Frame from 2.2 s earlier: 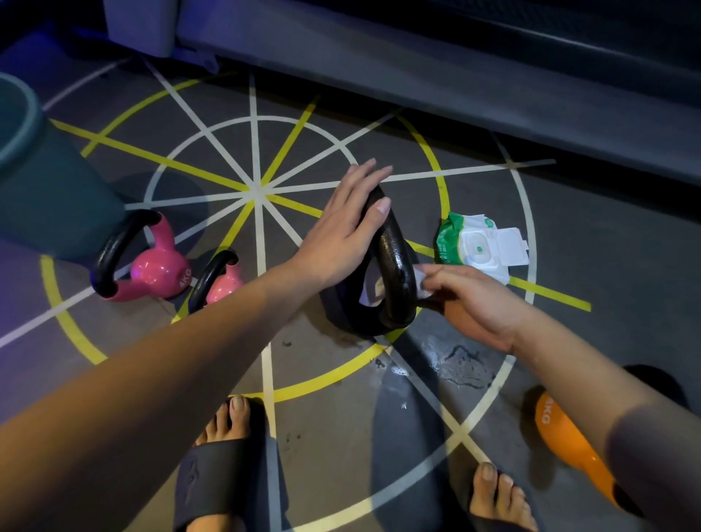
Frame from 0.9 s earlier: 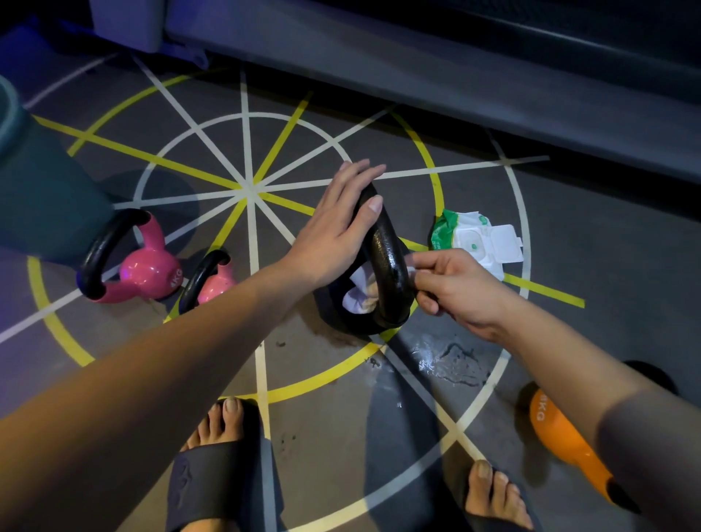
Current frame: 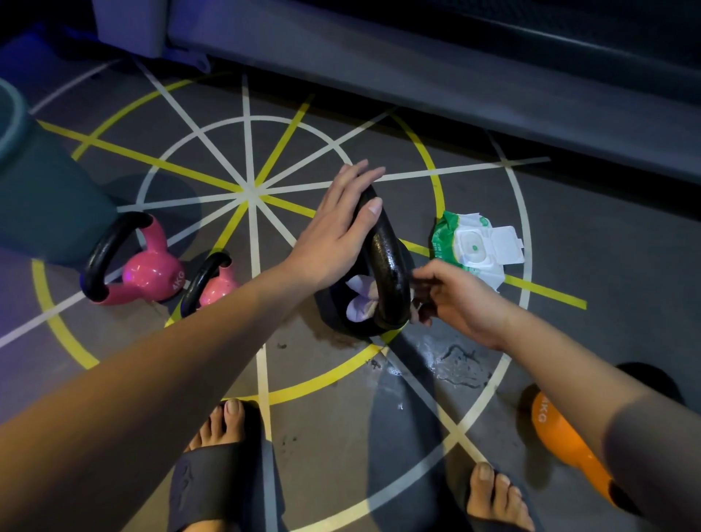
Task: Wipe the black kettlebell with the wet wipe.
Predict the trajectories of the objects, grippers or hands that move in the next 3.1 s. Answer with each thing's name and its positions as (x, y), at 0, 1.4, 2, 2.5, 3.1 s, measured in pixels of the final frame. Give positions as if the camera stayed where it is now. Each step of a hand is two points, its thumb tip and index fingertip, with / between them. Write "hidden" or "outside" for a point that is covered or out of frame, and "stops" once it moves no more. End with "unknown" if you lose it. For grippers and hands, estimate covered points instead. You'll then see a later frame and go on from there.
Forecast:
white wet wipe: (365, 298) (391, 221) (373, 249) (384, 199) (369, 235)
left hand: (372, 197)/(380, 170) (367, 196)/(378, 170) (362, 190)/(378, 162) (364, 198)/(367, 160) (344, 224)/(333, 179)
right hand: (411, 271)/(398, 297) (426, 196)/(370, 222) (423, 195)/(371, 249) (403, 152)/(363, 203) (418, 180)/(367, 232)

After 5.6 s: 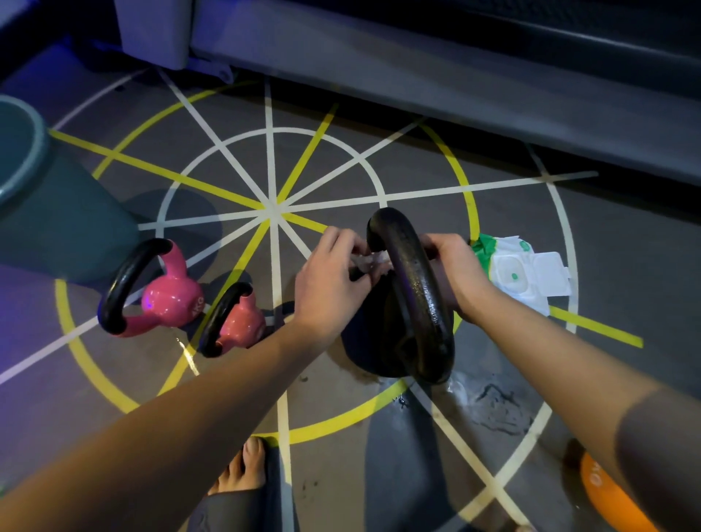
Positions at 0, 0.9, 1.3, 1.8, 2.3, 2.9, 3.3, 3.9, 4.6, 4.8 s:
white wet wipe: (372, 263) (378, 262) (379, 254) (374, 243) (397, 237) (378, 248) (385, 258) (396, 241) (381, 254) (382, 258)
left hand: (387, 262)/(365, 254) (378, 259)/(366, 254) (360, 248)/(363, 245) (375, 244)/(375, 242) (376, 250)/(374, 249) (381, 248)/(390, 250) (384, 264)/(382, 259) (384, 254)/(397, 243) (386, 264)/(387, 258) (380, 259)/(383, 257)
right hand: (410, 247)/(398, 252) (409, 250)/(412, 261) (406, 237)/(409, 243) (411, 234)/(415, 237) (426, 244)/(432, 240) (412, 263)/(403, 258) (446, 276)/(421, 277) (439, 268)/(416, 262) (426, 271)/(401, 261) (420, 263)/(397, 262)

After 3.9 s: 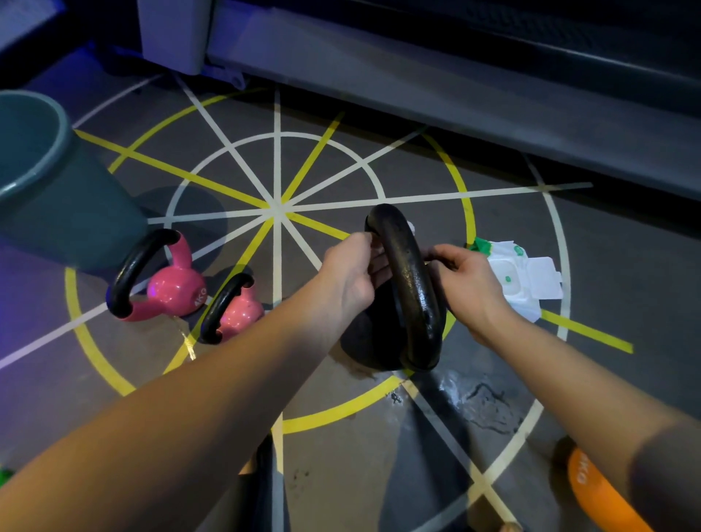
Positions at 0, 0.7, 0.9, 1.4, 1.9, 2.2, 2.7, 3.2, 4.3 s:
white wet wipe: (392, 237) (377, 248) (378, 252) (404, 234) (388, 239) (379, 240) (389, 243) (396, 230) (377, 236)
left hand: (380, 249)/(394, 240) (381, 256)/(383, 252) (375, 252)/(379, 252) (371, 231)/(397, 240) (380, 250)/(381, 240) (385, 247)/(391, 234) (394, 254)/(396, 250) (375, 244)/(383, 236) (371, 237)/(379, 231)
right hand: (432, 264)/(410, 257) (419, 265)/(395, 255) (413, 257)/(391, 255) (440, 254)/(420, 259) (456, 249)/(432, 249) (439, 251)/(418, 252) (436, 252)/(415, 243) (436, 253)/(414, 248) (430, 253)/(418, 257)

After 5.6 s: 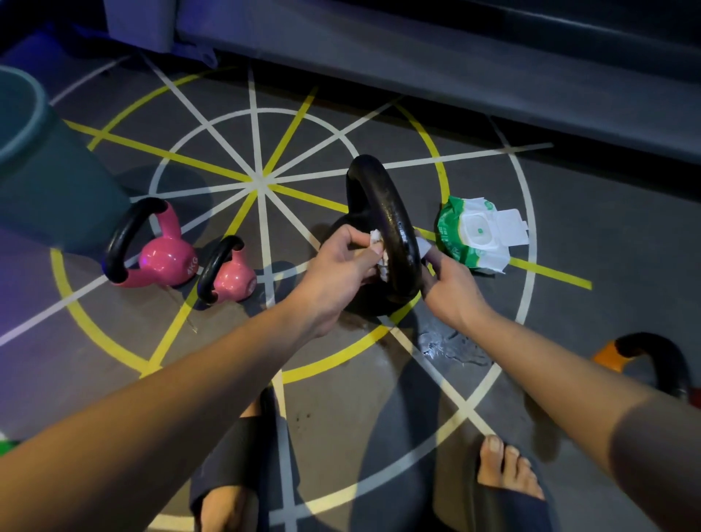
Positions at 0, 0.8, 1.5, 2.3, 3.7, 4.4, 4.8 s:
white wet wipe: (387, 251) (398, 252) (377, 267) (378, 260) (353, 188) (362, 230) (383, 244)
left hand: (380, 248)/(378, 248) (374, 268)/(393, 247) (375, 267)/(388, 258) (379, 257)/(387, 250) (350, 189)/(364, 182) (352, 216)/(351, 212) (347, 237)/(339, 233)
right hand: (412, 260)/(405, 233) (428, 275)/(419, 247) (428, 270)/(418, 249) (424, 271)/(417, 253) (413, 233)/(403, 215) (406, 206)/(389, 216) (418, 243)/(411, 250)

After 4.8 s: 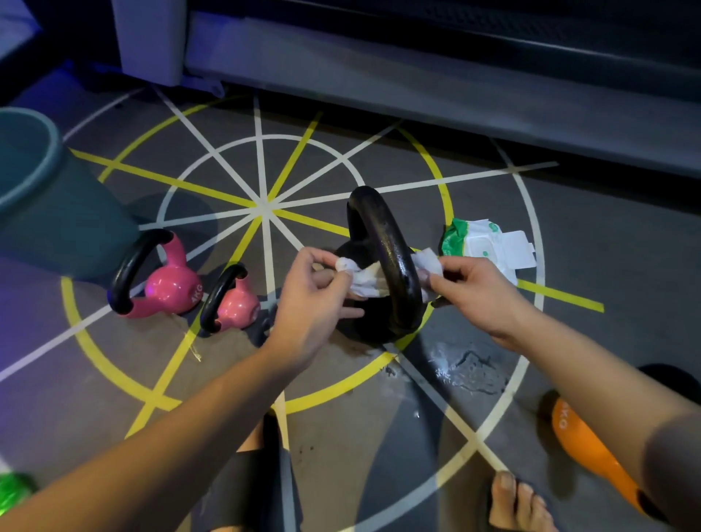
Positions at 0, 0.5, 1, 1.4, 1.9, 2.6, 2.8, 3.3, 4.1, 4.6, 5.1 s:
white wet wipe: (383, 276) (407, 311) (412, 330) (415, 325) (416, 327) (414, 309) (410, 283) (414, 284) (374, 210) (379, 197) (366, 186)
left hand: (346, 270)/(339, 267) (376, 338)/(370, 337) (402, 362)/(409, 356) (399, 343)/(401, 334) (399, 337)/(393, 318) (392, 305)/(387, 307) (391, 273)/(385, 276) (413, 272)/(392, 271) (373, 244)/(364, 225) (350, 200)/(364, 189) (345, 186)/(359, 179)
right hand: (419, 275)/(413, 281) (429, 318)/(438, 315) (415, 344)/(414, 345) (409, 344)/(415, 340) (414, 340)/(411, 335) (420, 310)/(421, 310) (419, 279)/(420, 280) (408, 305)/(426, 262) (380, 183)/(376, 191) (387, 194)/(384, 190) (379, 187)/(370, 180)

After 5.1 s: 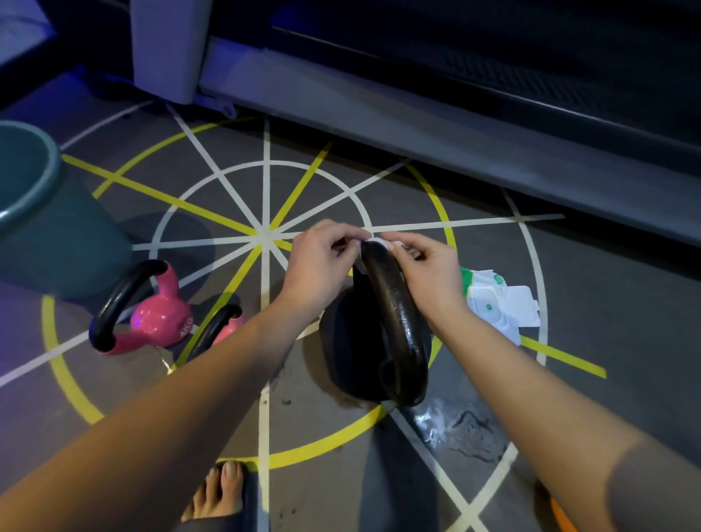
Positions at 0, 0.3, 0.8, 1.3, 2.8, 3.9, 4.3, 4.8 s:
black kettlebell: (379, 329) (379, 329) (379, 329) (379, 329) (339, 352) (274, 370) (270, 409) outside
white wet wipe: (376, 241) (376, 243) (357, 257) (377, 258) (323, 318) (251, 330) (232, 289) hidden
left hand: (355, 240)/(370, 234) (355, 268)/(367, 232) (353, 266)/(365, 239) (355, 270)/(365, 232) (335, 313)/(332, 336) (234, 337)/(255, 354) (234, 296)/(229, 315) unknown
right hand: (389, 243)/(381, 236) (392, 266)/(385, 240) (392, 268)/(382, 265) (405, 278)/(390, 263) (361, 270)/(366, 291) (267, 309)/(280, 305) (301, 276)/(309, 315) unknown

